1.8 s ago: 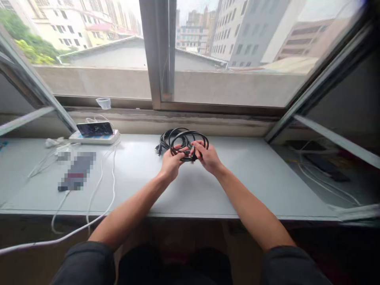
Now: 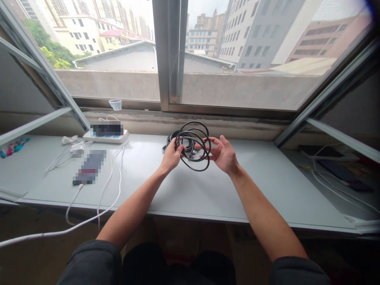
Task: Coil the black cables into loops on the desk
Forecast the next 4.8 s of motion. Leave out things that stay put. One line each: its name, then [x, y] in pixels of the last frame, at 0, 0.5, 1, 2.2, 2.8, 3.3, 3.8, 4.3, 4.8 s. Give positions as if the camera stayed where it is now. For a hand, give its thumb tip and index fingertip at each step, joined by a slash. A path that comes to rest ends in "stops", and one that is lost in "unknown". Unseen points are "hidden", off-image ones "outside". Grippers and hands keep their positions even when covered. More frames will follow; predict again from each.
black cable: [194, 146] [202, 161] [197, 153] [197, 148] [192, 149] [185, 157] [191, 148] [191, 148] [195, 163]
left hand: [186, 145]/[183, 139] [187, 156]/[189, 149] [174, 145]/[172, 146] [169, 139]/[170, 143] [177, 143]/[177, 146] [194, 150]/[196, 159] [178, 141]/[178, 147] [183, 152]/[182, 146] [190, 151]/[191, 145]
right hand: [220, 135]/[205, 142] [224, 145]/[227, 150] [233, 143]/[224, 134] [230, 145]/[223, 146] [218, 144]/[214, 144] [190, 164]/[190, 156] [209, 144]/[213, 150] [205, 144]/[210, 148] [200, 146]/[197, 147]

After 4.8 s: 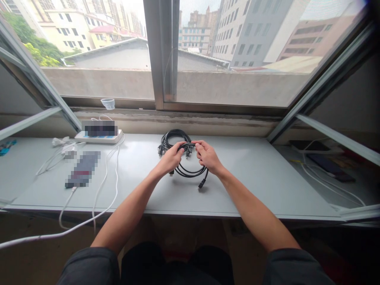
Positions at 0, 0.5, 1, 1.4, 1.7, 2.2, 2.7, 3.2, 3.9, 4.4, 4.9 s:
black cable: [191, 162] [183, 156] [183, 158] [184, 161] [187, 165] [190, 161] [186, 157] [184, 159] [184, 160] [184, 160] [180, 156]
left hand: [186, 150]/[187, 144] [174, 141]/[176, 137] [178, 144]/[181, 140] [180, 146]/[183, 141] [183, 152]/[186, 146] [183, 152]/[185, 149] [183, 143]/[182, 139] [181, 141]/[183, 141] [182, 143]/[185, 143] [182, 142]/[185, 140] [178, 140]/[179, 136]
right hand: [195, 144]/[192, 145] [194, 145]/[191, 143] [195, 146]/[197, 147] [192, 149]/[191, 144] [189, 152]/[187, 147] [195, 145]/[191, 143] [196, 145]/[192, 139] [195, 147]/[195, 147] [199, 148]/[193, 149] [195, 152]/[196, 153] [193, 155]/[194, 158]

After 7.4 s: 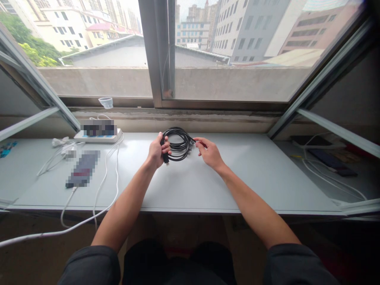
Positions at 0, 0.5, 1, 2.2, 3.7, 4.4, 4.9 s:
black cable: [177, 146] [181, 161] [190, 152] [191, 152] [194, 152] [198, 152] [194, 155]
left hand: [163, 130]/[167, 139] [178, 137]/[178, 147] [186, 148]/[181, 150] [178, 152]/[177, 148] [183, 155]/[188, 143] [177, 135]/[174, 147] [184, 143]/[183, 139]
right hand: [197, 143]/[193, 140] [190, 148]/[190, 141] [197, 145]/[197, 140] [205, 141]/[202, 143] [200, 142]/[199, 141] [203, 141]/[208, 147] [199, 140]/[206, 146]

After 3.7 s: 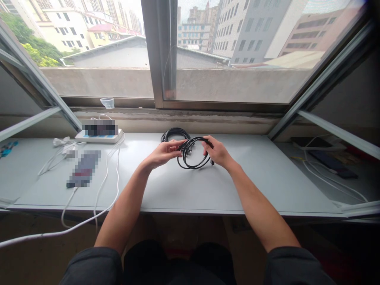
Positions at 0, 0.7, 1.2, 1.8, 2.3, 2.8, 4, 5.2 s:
black cable: [195, 153] [199, 152] [196, 155] [186, 158] [184, 157] [186, 154] [214, 146] [217, 144]
left hand: [184, 155]/[189, 144] [178, 135]/[175, 147] [185, 143]/[184, 139] [183, 142]/[184, 139] [180, 142]/[180, 142] [177, 141]/[176, 139] [181, 147]/[183, 149] [168, 134]/[166, 132]
right hand: [201, 143]/[200, 142] [204, 141]/[209, 147] [200, 140]/[207, 146] [192, 151]/[196, 145] [193, 150]/[199, 156] [194, 145]/[194, 143] [218, 134]/[217, 133] [199, 146]/[206, 137]

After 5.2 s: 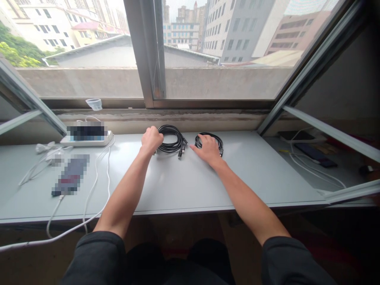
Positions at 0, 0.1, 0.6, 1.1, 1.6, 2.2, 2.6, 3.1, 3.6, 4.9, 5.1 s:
black cable: [170, 139] [170, 139] [172, 144] [178, 149] [177, 151] [177, 157] [172, 158] [170, 155] [168, 152] [174, 158] [179, 160]
left hand: [160, 135]/[158, 133] [161, 134]/[159, 132] [164, 140]/[160, 139] [176, 146]/[165, 145] [172, 142]/[169, 140] [166, 150]/[170, 139] [159, 150]/[165, 140] [143, 163]/[147, 158] [144, 145]/[141, 149] [163, 143]/[170, 149] [168, 146]/[179, 147]
right hand: [192, 145]/[198, 136] [193, 142]/[196, 135] [187, 151]/[184, 146] [184, 146]/[184, 146] [180, 146]/[183, 149] [199, 135]/[192, 144] [191, 154]/[192, 156] [201, 149]/[196, 147] [198, 152]/[193, 149] [183, 163]/[180, 157] [179, 165]/[175, 160]

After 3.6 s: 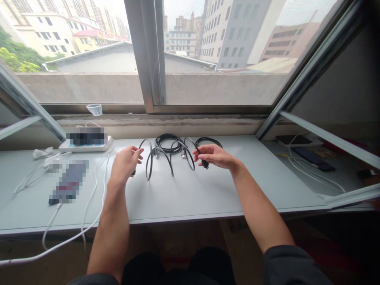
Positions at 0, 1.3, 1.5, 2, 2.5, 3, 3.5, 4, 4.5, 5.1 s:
black cable: [169, 158] [175, 164] [180, 166] [184, 172] [176, 151] [174, 156] [172, 170] [170, 170] [182, 164] [187, 158]
left hand: [144, 150]/[142, 155] [164, 148]/[171, 155] [170, 151]/[180, 152] [180, 169]/[184, 160] [151, 151]/[154, 151] [162, 157]/[163, 154] [168, 162]/[163, 157] [163, 157]/[167, 153] [168, 158]/[175, 154] [173, 159]/[166, 161]
right hand: [199, 157]/[194, 154] [185, 169]/[181, 162] [181, 171]/[176, 166] [178, 169]/[175, 165] [201, 146]/[201, 143] [184, 159]/[185, 155] [185, 163]/[181, 155] [184, 161]/[179, 154] [188, 147]/[181, 145] [193, 143]/[188, 138]

